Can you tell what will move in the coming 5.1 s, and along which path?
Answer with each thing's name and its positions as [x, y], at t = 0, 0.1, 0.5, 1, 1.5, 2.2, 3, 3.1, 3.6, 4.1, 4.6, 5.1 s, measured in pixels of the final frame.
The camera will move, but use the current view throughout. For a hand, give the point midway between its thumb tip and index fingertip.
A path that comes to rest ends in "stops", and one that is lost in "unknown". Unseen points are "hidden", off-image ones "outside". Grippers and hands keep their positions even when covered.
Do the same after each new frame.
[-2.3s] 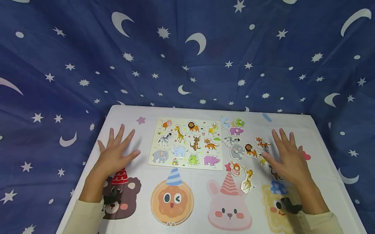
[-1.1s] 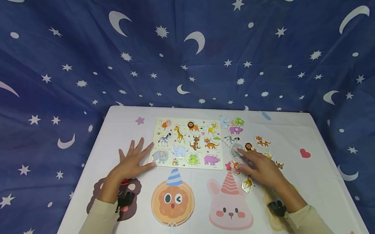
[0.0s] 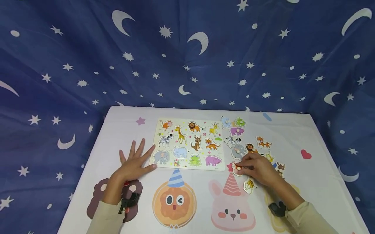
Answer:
orange monkey puzzle piece: [238, 169] [238, 169] [238, 170] [235, 166] [233, 166] [234, 166] [234, 166] [234, 166] [232, 159] [209, 142] [187, 127] [166, 123]
right hand: [237, 169] [237, 169] [237, 169] [236, 165] [233, 166] [235, 166] [235, 165] [235, 165] [233, 160] [209, 141] [187, 126] [167, 121]

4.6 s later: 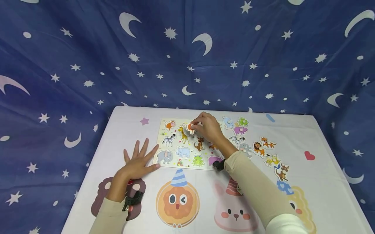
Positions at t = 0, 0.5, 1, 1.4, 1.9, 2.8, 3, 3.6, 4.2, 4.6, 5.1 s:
orange monkey puzzle piece: [190, 127] [170, 123] stops
giraffe puzzle piece: [249, 178] [249, 178] [249, 178] [249, 178] [249, 178] [249, 178] [249, 178] [242, 177] [243, 178] [242, 177] [240, 172]
right hand: [190, 126] [170, 121] [170, 124] [168, 125] [169, 124] [227, 140] [237, 154] [244, 179] [245, 182] [244, 182] [242, 177]

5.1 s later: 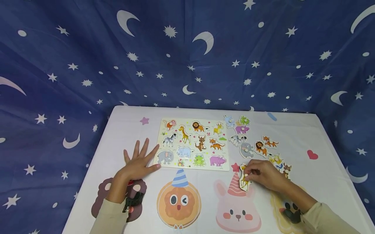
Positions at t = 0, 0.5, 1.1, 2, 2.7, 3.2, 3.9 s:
giraffe puzzle piece: [244, 177] [226, 159] [202, 144] [186, 135] stops
right hand: [244, 177] [224, 160] [201, 144] [185, 135] [183, 134] stops

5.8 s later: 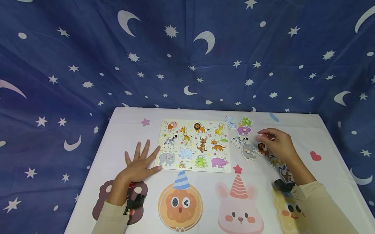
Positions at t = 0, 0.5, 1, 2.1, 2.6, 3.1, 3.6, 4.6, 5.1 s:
lion puzzle piece: [263, 150] [264, 150] [264, 149] [260, 146] [243, 140] [226, 137] [210, 135] [199, 128] [199, 128]
right hand: [257, 135] [263, 145] [262, 148] [260, 146] [241, 140] [225, 138] [209, 135] [198, 128] [198, 129]

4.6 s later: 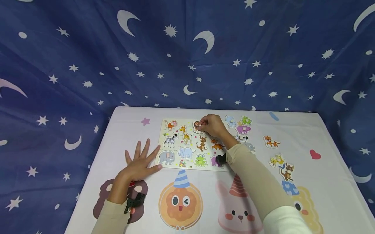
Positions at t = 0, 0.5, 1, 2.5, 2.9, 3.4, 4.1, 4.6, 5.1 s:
right hand: [198, 127] [197, 128] [197, 128] [220, 126] [257, 133] [278, 151] [276, 160] [277, 160] [273, 157]

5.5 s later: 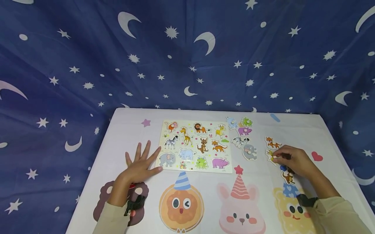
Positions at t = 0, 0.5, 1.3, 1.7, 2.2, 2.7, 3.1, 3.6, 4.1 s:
yellow deer puzzle piece: [273, 157] [273, 158] [248, 147] [233, 141] [223, 134] [221, 131] stops
right hand: [273, 158] [273, 158] [248, 146] [234, 139] [223, 133] [218, 132] stops

